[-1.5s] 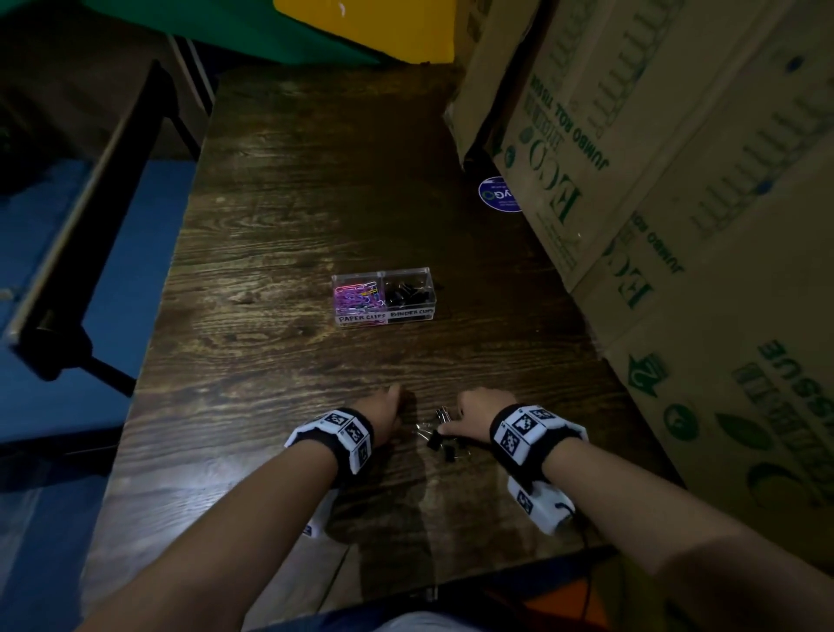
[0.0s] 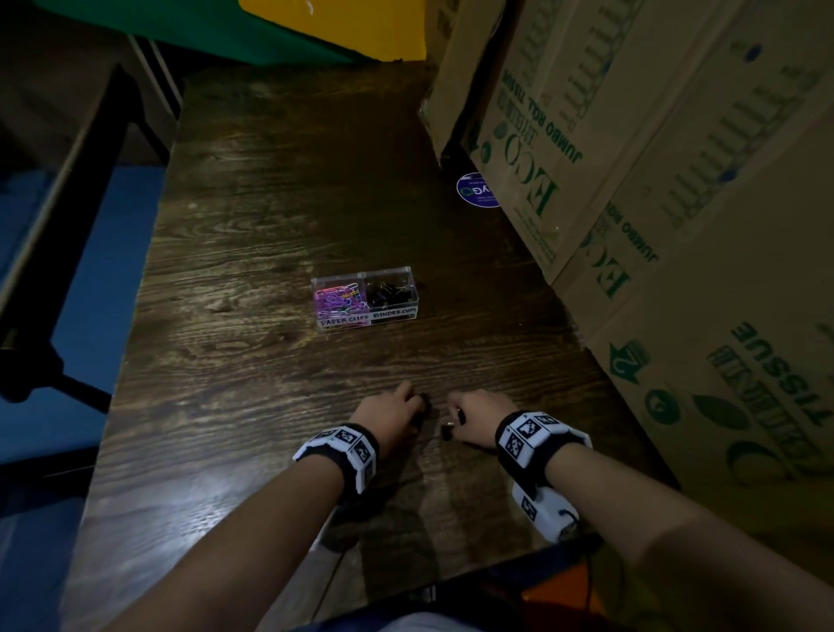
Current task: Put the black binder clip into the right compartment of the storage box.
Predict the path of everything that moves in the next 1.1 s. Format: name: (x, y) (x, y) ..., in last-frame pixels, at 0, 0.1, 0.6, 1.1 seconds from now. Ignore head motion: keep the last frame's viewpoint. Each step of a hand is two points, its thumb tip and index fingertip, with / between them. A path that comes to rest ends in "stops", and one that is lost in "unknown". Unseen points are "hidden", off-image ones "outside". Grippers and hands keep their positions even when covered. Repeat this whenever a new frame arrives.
black binder clip: (447, 430) (447, 430) (447, 423) (435, 333)
left hand: (415, 426)/(420, 398) (416, 425)/(415, 397) (430, 411)/(414, 373) (389, 362)/(371, 363)
right hand: (453, 427)/(455, 420) (455, 421)/(460, 414) (444, 437)/(447, 418) (435, 356)/(438, 359)

